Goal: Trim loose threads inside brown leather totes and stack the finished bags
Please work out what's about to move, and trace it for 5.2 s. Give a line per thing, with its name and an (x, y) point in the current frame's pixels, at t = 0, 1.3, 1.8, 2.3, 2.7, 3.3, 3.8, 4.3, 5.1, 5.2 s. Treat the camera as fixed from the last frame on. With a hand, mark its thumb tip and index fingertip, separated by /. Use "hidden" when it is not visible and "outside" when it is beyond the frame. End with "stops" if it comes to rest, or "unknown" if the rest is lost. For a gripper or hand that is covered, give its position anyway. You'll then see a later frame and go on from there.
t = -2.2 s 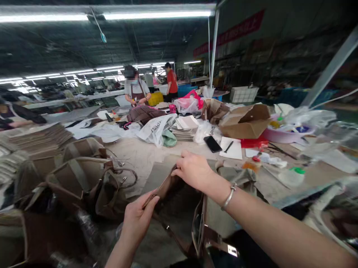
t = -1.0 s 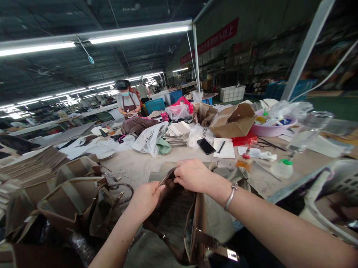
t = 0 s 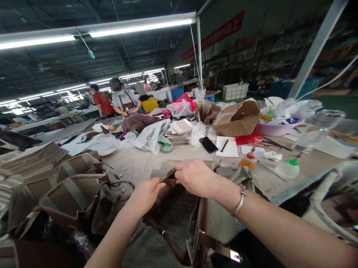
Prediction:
brown leather tote bag: (180, 217) (181, 215) (181, 213) (185, 213) (187, 213) (181, 214) (180, 214) (181, 212) stops
left hand: (163, 183)/(163, 189) (167, 192)/(164, 195) (170, 174)/(168, 181) (178, 177)/(180, 169) (178, 173)/(179, 173) (176, 172)/(179, 170) (178, 173)/(177, 177) (178, 173)/(175, 178) (180, 170)/(177, 173) (177, 158)/(178, 168)
right hand: (178, 181)/(182, 182) (177, 170)/(178, 169) (179, 170)/(179, 151) (206, 190)/(205, 169) (204, 186)/(201, 174) (183, 176)/(189, 172) (185, 169)/(189, 168) (186, 164)/(188, 164) stops

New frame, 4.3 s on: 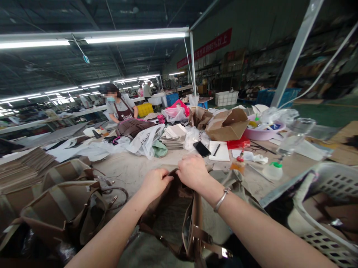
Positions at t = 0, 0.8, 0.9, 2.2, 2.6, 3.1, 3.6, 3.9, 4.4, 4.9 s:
brown leather tote bag: (175, 216) (174, 214) (173, 214) (173, 211) (189, 216) (197, 240) (195, 236) (193, 232) stops
left hand: (172, 177)/(168, 182) (174, 174)/(170, 178) (171, 162)/(172, 173) (174, 171)/(173, 174) (158, 181)/(155, 189) (176, 211)/(169, 194) (181, 190)/(178, 193) (181, 186)/(177, 193) (180, 185)/(177, 191) (180, 185)/(178, 190)
right hand: (179, 169)/(182, 169) (179, 168)/(181, 167) (179, 167)/(182, 167) (189, 251)/(194, 196) (233, 214)/(220, 177) (220, 205)/(206, 188) (211, 198)/(204, 195) (210, 191)/(203, 190) (201, 199)/(198, 187) (199, 189)/(204, 197)

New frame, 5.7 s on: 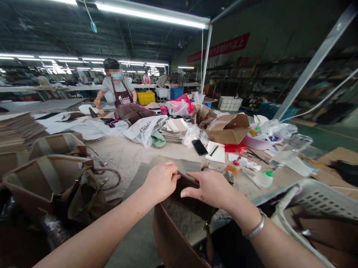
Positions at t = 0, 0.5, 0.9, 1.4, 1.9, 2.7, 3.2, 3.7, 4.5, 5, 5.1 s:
brown leather tote bag: (183, 220) (184, 218) (191, 223) (190, 217) (189, 213) (186, 223) (188, 222) (187, 220) (182, 219) stops
left hand: (178, 174)/(176, 179) (172, 197)/(169, 186) (178, 180)/(172, 185) (177, 172)/(172, 179) (180, 176)/(175, 179) (170, 187)/(179, 167) (184, 178)/(183, 178) (182, 177)/(180, 179) (180, 190)/(178, 170) (179, 179)/(172, 183) (179, 179)/(172, 183)
right hand: (181, 190)/(191, 184) (184, 177)/(191, 181) (195, 186)/(202, 192) (190, 190)/(193, 183) (185, 175)/(193, 182) (191, 182)/(197, 190) (193, 181)/(197, 189) (190, 184)/(198, 191) (190, 176)/(193, 183) stops

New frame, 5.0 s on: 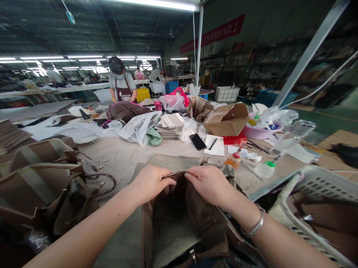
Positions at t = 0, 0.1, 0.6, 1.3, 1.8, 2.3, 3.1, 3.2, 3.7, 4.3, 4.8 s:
brown leather tote bag: (180, 222) (181, 221) (181, 221) (182, 219) (184, 219) (184, 219) (187, 221) (187, 221) (187, 224) (180, 223) (180, 223)
left hand: (175, 181)/(168, 185) (175, 180)/(168, 185) (175, 177)/(171, 183) (175, 175)/(170, 182) (176, 175)/(180, 175) (177, 178)/(183, 176) (178, 175)/(180, 177) (178, 174)/(180, 176) (177, 174)/(180, 175) (172, 183)/(175, 176) (171, 182)/(173, 180)
right hand: (188, 174)/(192, 182) (188, 174)/(192, 182) (187, 174)/(186, 177) (183, 177)/(187, 179) (182, 178)/(183, 181) (182, 179)/(184, 181) (188, 182)/(195, 186) (187, 184)/(196, 187) (188, 181)/(197, 187) (185, 181)/(184, 182) (185, 178)/(185, 180)

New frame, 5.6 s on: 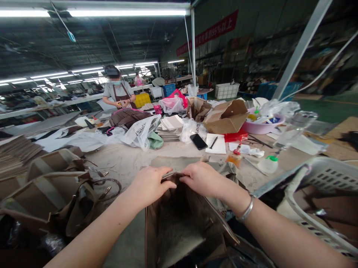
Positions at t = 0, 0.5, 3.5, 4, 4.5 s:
brown leather tote bag: (181, 222) (181, 222) (179, 226) (181, 222) (173, 227)
grey-green cloth: (229, 173) (229, 173) (197, 177) (180, 181) (203, 187)
left hand: (173, 184)/(170, 176) (173, 175)/(168, 184) (174, 176)/(169, 182) (169, 176)/(172, 175) (165, 187)/(168, 173)
right hand: (182, 178)/(183, 182) (186, 178)/(183, 166) (185, 167)/(180, 167) (171, 171)/(168, 166) (195, 172)/(192, 172)

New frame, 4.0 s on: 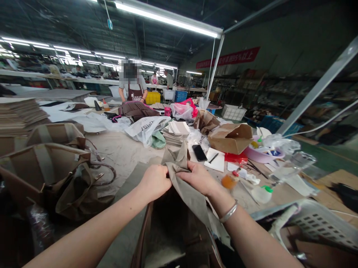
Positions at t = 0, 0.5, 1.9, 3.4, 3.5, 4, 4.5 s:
brown leather tote bag: (175, 227) (168, 230) (173, 233) (169, 244) (169, 244) (171, 235) (174, 235)
grey-green cloth: (187, 186) (204, 198) (199, 198) (199, 205) (203, 207) outside outside
left hand: (172, 178)/(174, 178) (170, 188)/(173, 175) (170, 189)/(175, 180) (171, 183)/(171, 188) (173, 183)/(171, 189) (173, 180)/(169, 188) (171, 181)/(170, 184)
right hand: (177, 174)/(174, 168) (197, 181)/(193, 180) (183, 176)/(184, 178) (187, 182)/(187, 184) (192, 185)/(192, 187) (227, 249)/(235, 266) (273, 267)/(259, 256)

